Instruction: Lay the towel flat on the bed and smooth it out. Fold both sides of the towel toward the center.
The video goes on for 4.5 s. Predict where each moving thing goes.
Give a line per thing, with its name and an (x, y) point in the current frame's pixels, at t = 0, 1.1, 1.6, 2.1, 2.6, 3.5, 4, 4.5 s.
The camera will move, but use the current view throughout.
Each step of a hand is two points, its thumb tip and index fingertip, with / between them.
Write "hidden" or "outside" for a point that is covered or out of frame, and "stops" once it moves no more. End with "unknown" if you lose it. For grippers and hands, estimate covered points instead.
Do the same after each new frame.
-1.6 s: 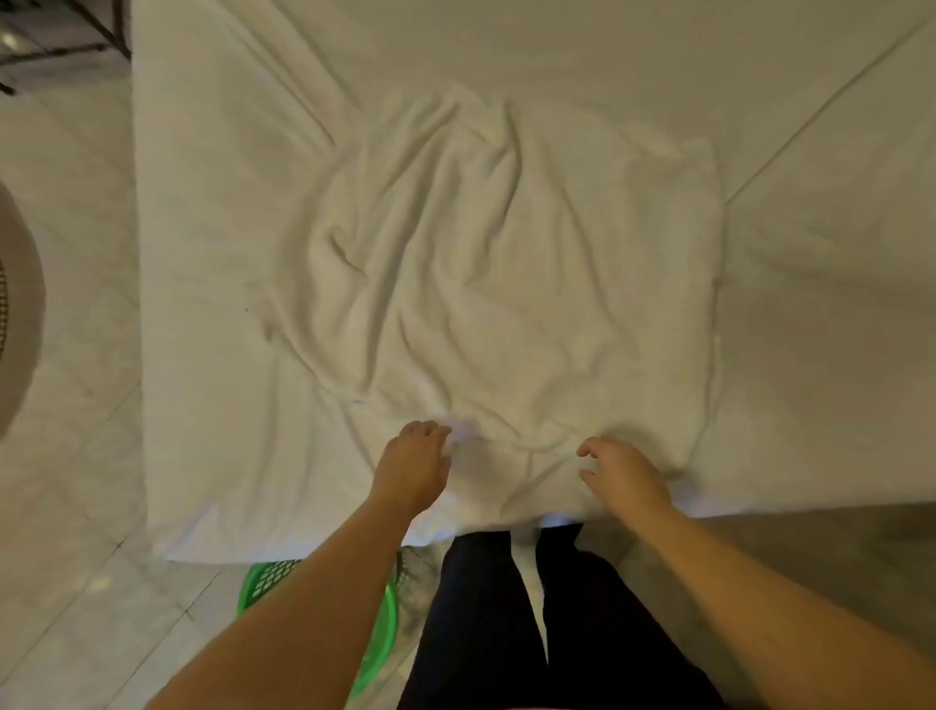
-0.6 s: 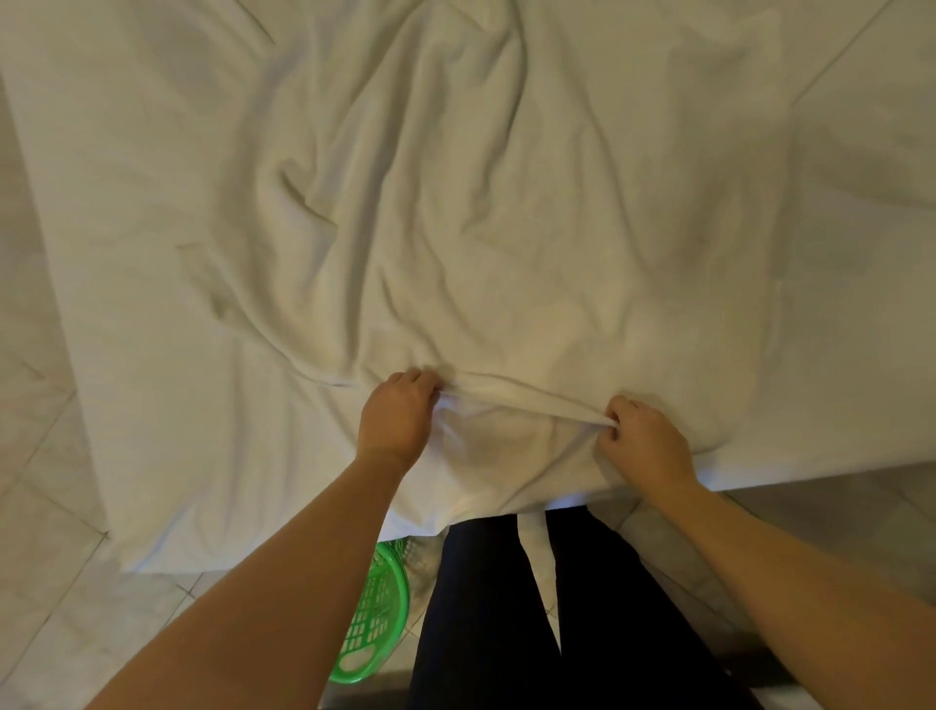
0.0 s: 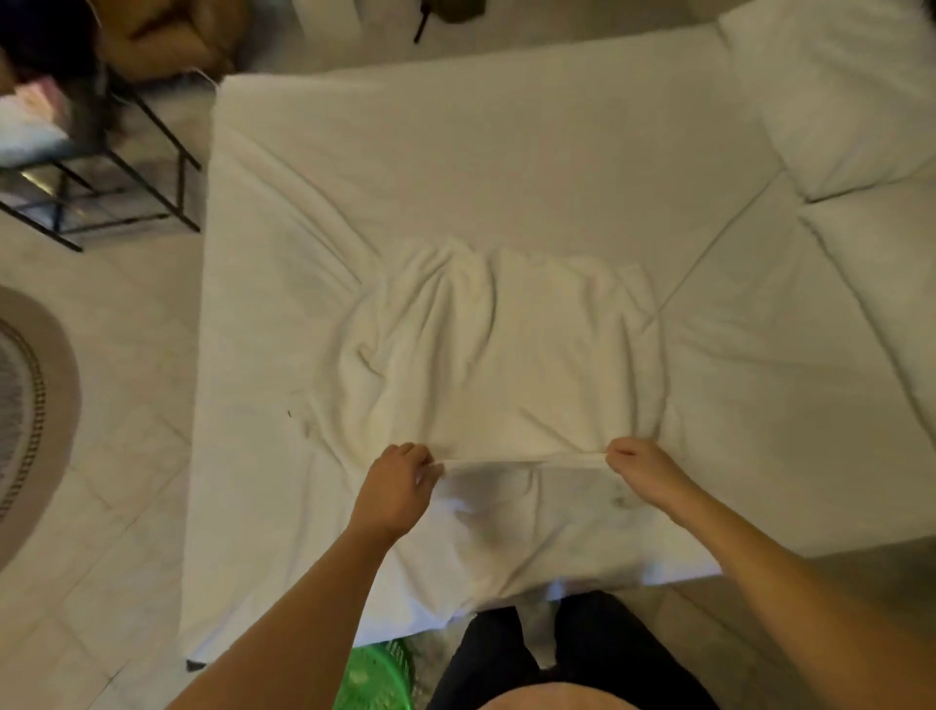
white towel: (494, 359) (519, 384) (506, 235) outside (479, 257) (502, 374) stops
left hand: (436, 464)/(427, 478) (481, 506)/(448, 532) (397, 116)/(338, 158) unknown
right hand: (614, 463)/(620, 472) (672, 457)/(681, 464) (704, 64)/(700, 83) outside (683, 248)/(692, 262) (629, 480)/(625, 484) (605, 469)/(598, 464) (645, 441)/(634, 434)

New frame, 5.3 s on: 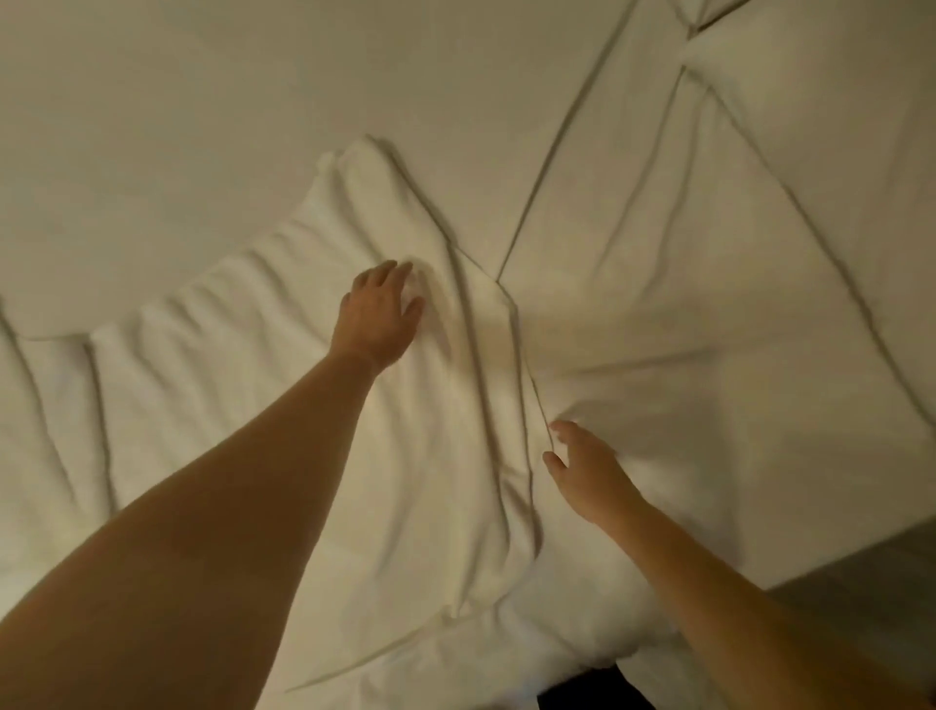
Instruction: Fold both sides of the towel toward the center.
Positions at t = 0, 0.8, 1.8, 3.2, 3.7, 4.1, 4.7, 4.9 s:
white towel: (344, 439) (346, 446) (324, 447) (279, 460) (242, 501) (220, 516) (163, 512) (145, 513)
left hand: (417, 301)/(404, 267) (403, 230)/(392, 210) (447, 307)/(449, 288) (173, 213)/(199, 203) outside/(1, 354) outside outside outside
right hand: (549, 456)/(553, 430) (583, 434)/(585, 438) (602, 432)/(604, 435) (552, 492)/(536, 472) (361, 637)/(350, 613) (234, 690)/(216, 674) outside outside

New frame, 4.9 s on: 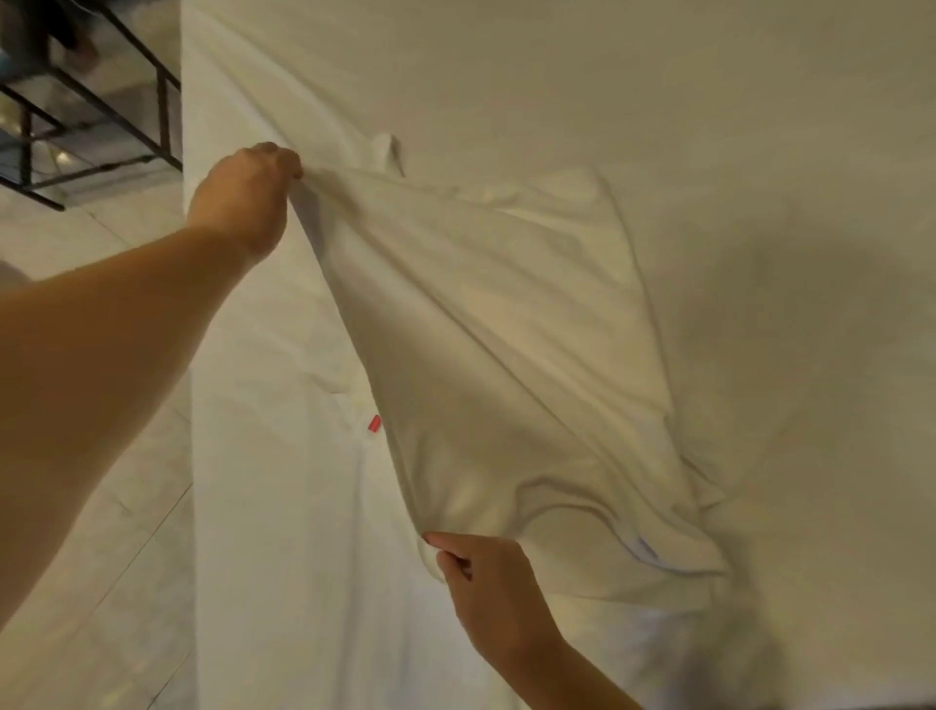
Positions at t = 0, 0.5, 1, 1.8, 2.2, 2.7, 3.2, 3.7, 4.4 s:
white towel: (512, 373) (434, 380) (430, 394) (434, 392) (435, 399) (439, 403) (439, 403) (519, 403) (518, 419)
left hand: (267, 182)/(288, 176) (171, 232)/(187, 226) (184, 288)/(191, 282) (179, 329)/(204, 318) (187, 343)/(205, 332) (257, 314)/(258, 290) (428, 272)/(425, 255) (588, 241)/(575, 229) (548, 238)/(553, 218)
right hand: (444, 548)/(423, 532) (288, 575)/(279, 563) (248, 618)/(236, 604) (237, 638)/(225, 638) (267, 607)/(255, 581) (385, 548)/(368, 526) (600, 502)/(601, 466) (625, 535)/(643, 537) (658, 543)/(669, 546)

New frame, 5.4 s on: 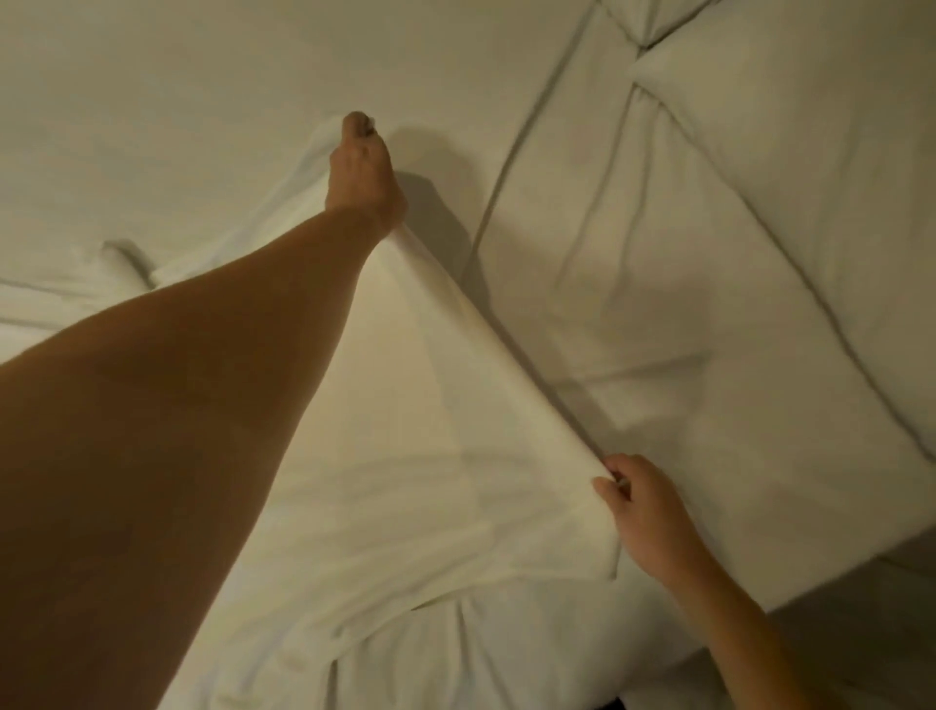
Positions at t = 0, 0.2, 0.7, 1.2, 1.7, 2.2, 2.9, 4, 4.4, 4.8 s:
white towel: (380, 425) (440, 391) (420, 390) (402, 391) (366, 392) (366, 395) (354, 387) (360, 401) (360, 401) (373, 395)
left hand: (372, 192)/(368, 132) (450, 172)/(451, 118) (448, 225)/(440, 199) (223, 307)/(209, 284) (141, 352)/(113, 351) (135, 317)/(116, 333) (112, 299)/(104, 305) (126, 426)/(119, 437) (246, 600)/(253, 630) (338, 595)/(355, 595)
right hand: (598, 483)/(598, 475) (651, 461)/(654, 456) (650, 486)/(656, 455) (453, 520)/(449, 480) (249, 626)/(246, 582) (208, 670)/(241, 631) (198, 652)/(201, 653) (233, 662)/(219, 625) (521, 543)/(513, 510) (601, 516)/(624, 497)

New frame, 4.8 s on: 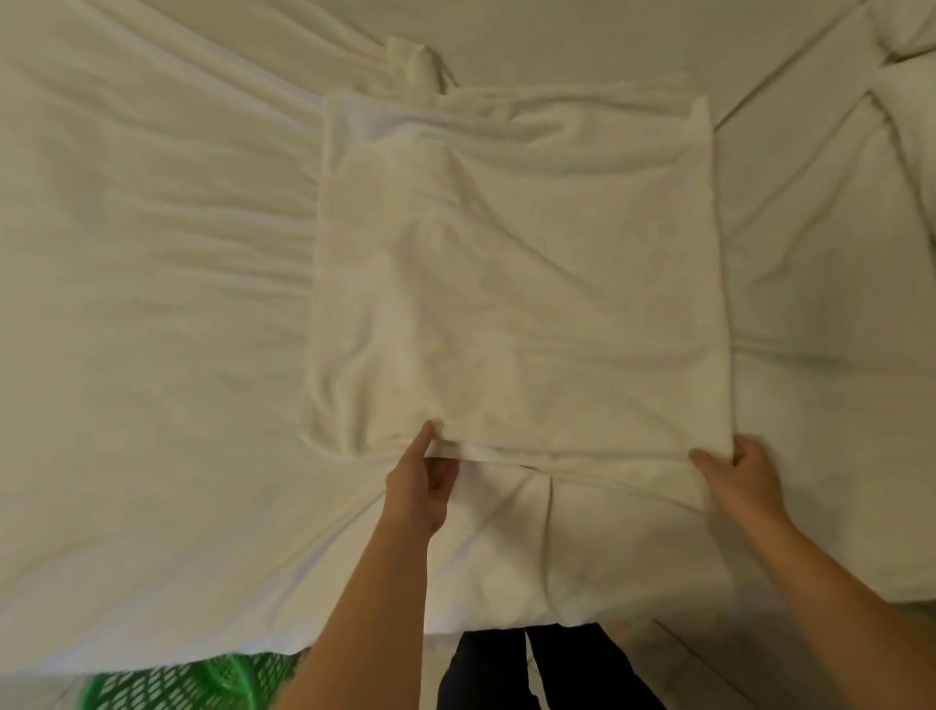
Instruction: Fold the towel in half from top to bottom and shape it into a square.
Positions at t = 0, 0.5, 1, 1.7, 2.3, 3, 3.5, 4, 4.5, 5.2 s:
white towel: (519, 281) (516, 286) (525, 301) (525, 309) (565, 398) (577, 400) (559, 292) (532, 236) (525, 227) (525, 227)
left hand: (444, 427)/(451, 437) (455, 388)/(462, 390) (430, 422)/(426, 422) (432, 419)/(417, 411) (443, 531)/(401, 510) (412, 464)/(344, 423) (389, 245)/(337, 213) (382, 160)/(313, 146) (434, 223)/(407, 193) (416, 253)/(399, 234)
right hand: (691, 455)/(714, 450) (706, 469)/(717, 467) (732, 488)/(735, 489) (733, 501)/(732, 494) (807, 571)/(815, 542) (879, 520)/(875, 505) (844, 283)/(811, 279) (760, 166)/(766, 162) (619, 262)/(642, 227) (615, 289)/(625, 249)

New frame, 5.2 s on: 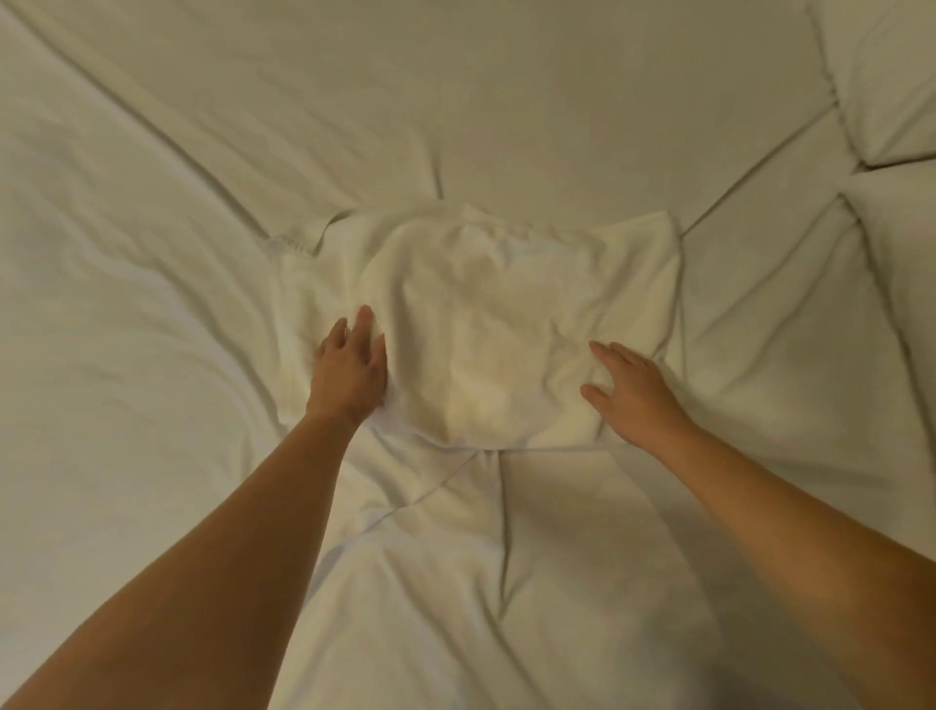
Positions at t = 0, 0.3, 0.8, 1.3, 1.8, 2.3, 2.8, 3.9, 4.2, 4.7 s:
white towel: (480, 329) (480, 329) (521, 321) (544, 314) (516, 314) (426, 303) (368, 314) (357, 319) stops
left hand: (379, 339)/(366, 312) (437, 309)/(414, 276) (626, 294)/(603, 266) (694, 314)/(666, 265) (628, 263)/(633, 251) (380, 249)/(380, 211) (273, 264)/(271, 235) (332, 302)/(297, 285) (349, 309)/(299, 278) (353, 316)/(318, 272)
right hand: (586, 386)/(598, 343) (642, 398)/(667, 364) (663, 403)/(678, 405) (681, 413)/(690, 410) (654, 405)/(652, 382) (410, 420)/(398, 378) (297, 422)/(280, 381) (393, 330)/(448, 288) (390, 328)/(444, 285) (393, 327)/(442, 280)

